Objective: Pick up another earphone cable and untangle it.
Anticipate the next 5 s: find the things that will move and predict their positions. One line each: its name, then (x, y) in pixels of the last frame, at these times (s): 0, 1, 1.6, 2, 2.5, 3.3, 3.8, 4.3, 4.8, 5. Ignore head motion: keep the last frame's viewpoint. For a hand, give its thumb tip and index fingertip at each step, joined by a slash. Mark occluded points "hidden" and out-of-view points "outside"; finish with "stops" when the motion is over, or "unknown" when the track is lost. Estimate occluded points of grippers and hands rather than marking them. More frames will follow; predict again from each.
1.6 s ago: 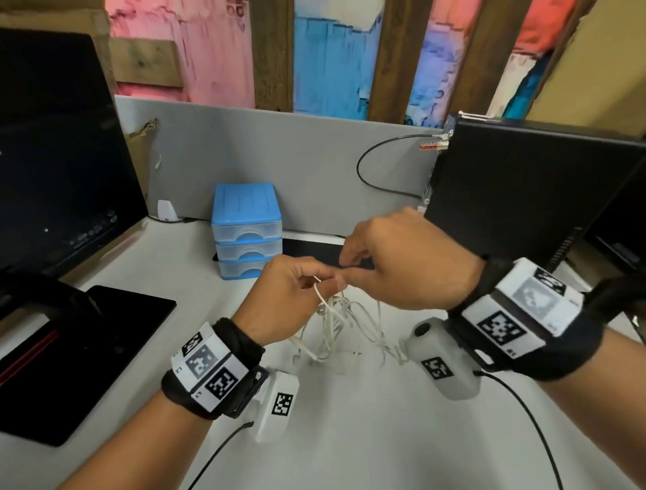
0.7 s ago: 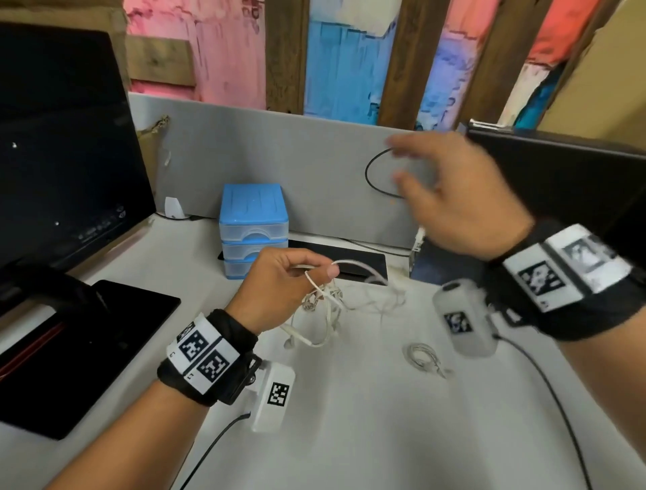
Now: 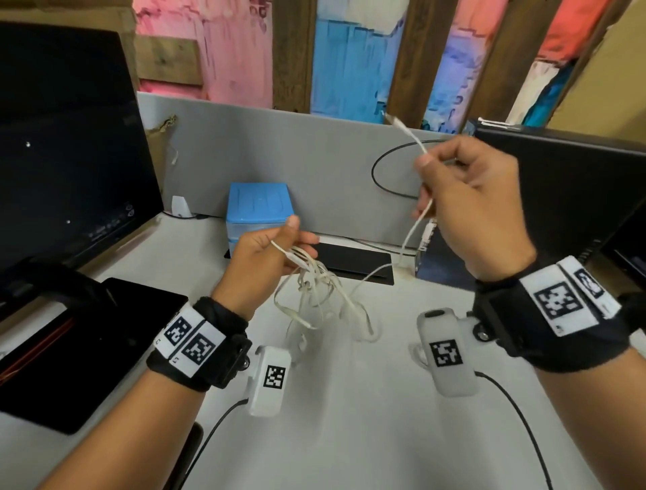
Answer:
white earphone cable: (321, 285) (305, 243) (299, 245) (297, 250) (301, 255) (329, 257) (326, 311) (325, 319) (321, 283) (323, 302)
left hand: (294, 218)/(317, 242) (249, 182)/(283, 191) (246, 184)/(278, 186) (253, 188)/(286, 192) (261, 189)/(288, 194) (317, 246)/(321, 201) (335, 260)/(349, 251) (323, 282)/(347, 264) (330, 255)/(330, 269) (334, 263)/(341, 269)
right hand: (425, 155)/(419, 167) (302, 346)/(299, 313) (354, 254)/(347, 259) (313, 253)/(312, 263) (334, 241)/(331, 250) (363, 231)/(356, 227) (301, 259)/(330, 263) (315, 272)/(321, 281) (393, 200)/(385, 202) (317, 241)/(326, 244)

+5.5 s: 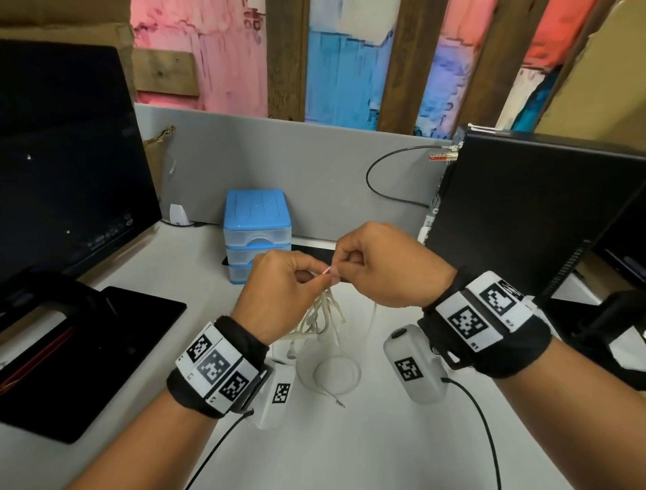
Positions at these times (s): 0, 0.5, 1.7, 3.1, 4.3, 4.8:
white earphone cable: (323, 313) (327, 272) (324, 250) (287, 272) (303, 247) (304, 229)
left hand: (338, 276)/(338, 272) (318, 266)/(320, 279) (292, 279)/(282, 301) (273, 224)/(280, 201) (271, 263)/(274, 240) (243, 308)/(255, 310)
right hand: (333, 263)/(334, 276) (440, 123)/(441, 118) (511, 96)/(505, 106) (308, 349)/(314, 323) (361, 146)/(324, 161) unknown

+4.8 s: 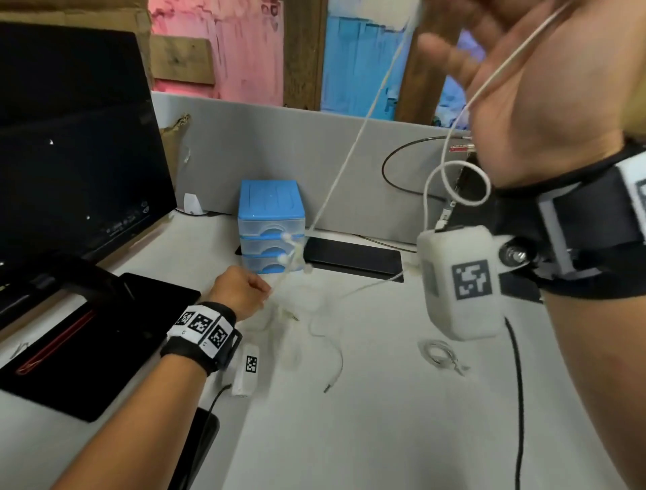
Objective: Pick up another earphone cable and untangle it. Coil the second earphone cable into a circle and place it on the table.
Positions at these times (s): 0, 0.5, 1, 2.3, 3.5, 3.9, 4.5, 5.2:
white earphone cable: (318, 220) (327, 211) (324, 208) (374, 174) (340, 304) (333, 316) (404, 277) (404, 309)
left hand: (256, 297)/(268, 299) (239, 291)/(251, 289) (236, 291)/(246, 293) (281, 250)/(285, 262) (316, 288)/(323, 285) (330, 246)/(321, 264) (384, 283)/(387, 306) (403, 274)/(418, 286)

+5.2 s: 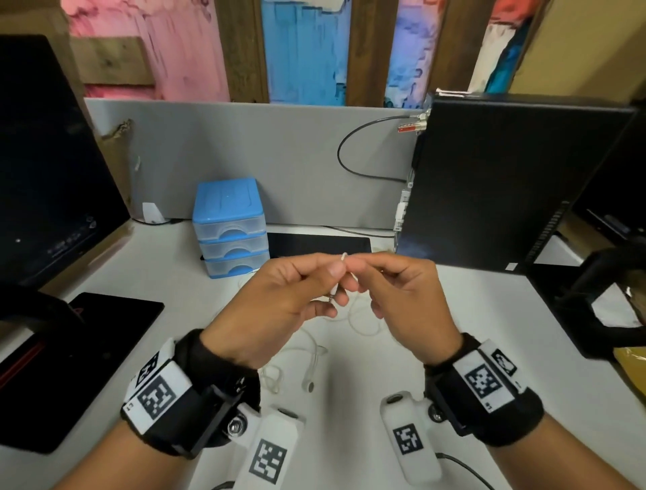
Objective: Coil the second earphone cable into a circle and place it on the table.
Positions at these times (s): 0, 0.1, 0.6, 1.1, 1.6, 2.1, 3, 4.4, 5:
white earphone cable: (348, 298) (333, 300) (306, 300) (327, 302) (384, 299) (400, 317) (360, 275) (329, 271) (395, 306)
left hand: (340, 263)/(361, 273) (339, 255)/(353, 267) (309, 249)/(322, 254) (332, 255)/(350, 257) (381, 292)/(408, 286) (381, 317)/(417, 311) (352, 281)/(373, 281) (319, 243)/(351, 246) (367, 294)/(390, 318)
right hand: (354, 265)/(344, 263) (343, 275)/(333, 277) (321, 311)/(300, 327) (319, 359)/(305, 376) (379, 320)/(371, 347) (422, 287)/(408, 309) (360, 367)/(335, 384) (403, 324)/(393, 339) (481, 268)/(458, 299)

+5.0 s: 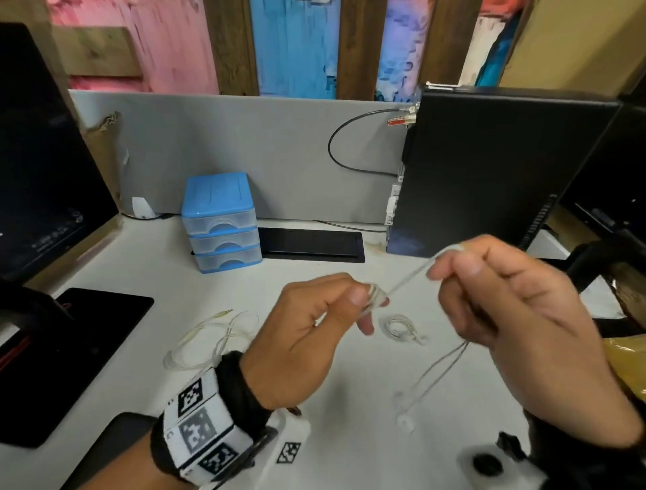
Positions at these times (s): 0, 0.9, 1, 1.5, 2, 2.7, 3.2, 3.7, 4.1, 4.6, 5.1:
white earphone cable: (378, 296) (362, 289) (342, 275) (338, 299) (337, 319) (347, 321) (369, 308) (365, 381) (362, 334) (362, 327) (361, 327)
left hand: (351, 284)/(374, 308) (313, 247)/(385, 284) (295, 238)/(363, 256) (334, 269)/(361, 273) (327, 269)/(340, 294) (323, 276)/(364, 312) (364, 325)/(377, 316) (370, 340)/(381, 335) (374, 351)/(377, 313) (368, 340)/(373, 315) (369, 327)/(368, 323)
right hand: (460, 256)/(437, 288) (386, 287)/(375, 303) (362, 310)/(345, 320) (335, 345)/(335, 316) (341, 337)/(348, 323) (360, 313)/(354, 320) (384, 299)/(376, 302) (371, 368)/(366, 370) (371, 326)/(371, 336) (373, 320)/(369, 326) (372, 316)/(366, 321)

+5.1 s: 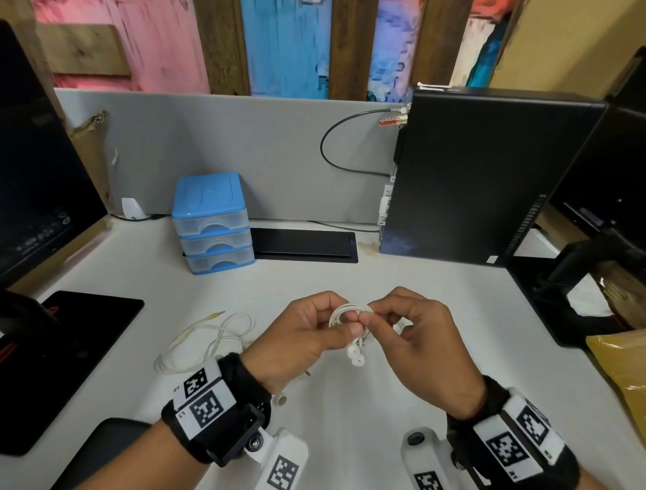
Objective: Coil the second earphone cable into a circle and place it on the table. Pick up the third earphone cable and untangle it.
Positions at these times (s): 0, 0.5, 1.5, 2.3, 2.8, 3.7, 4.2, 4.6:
white earphone cable: (352, 328) (358, 318) (395, 362) (393, 357) hidden hidden hidden hidden
off-white earphone cable: (205, 341) (205, 341) (205, 341) (271, 370) (242, 363) (213, 355) (200, 334) (210, 341)
left hand: (360, 328)/(359, 324) (361, 344)/(371, 315) (314, 306)/(309, 291) (305, 337)/(294, 347) (250, 295)/(259, 297) (188, 319)/(193, 315) (239, 295)/(223, 284) (241, 266)/(218, 231)
right hand: (363, 317)/(358, 322) (371, 308)/(367, 313) (395, 354)/(415, 356) (362, 301)/(368, 311) (278, 353)/(302, 354) (225, 327)/(239, 331) (228, 292)/(240, 297) (219, 300)/(226, 279)

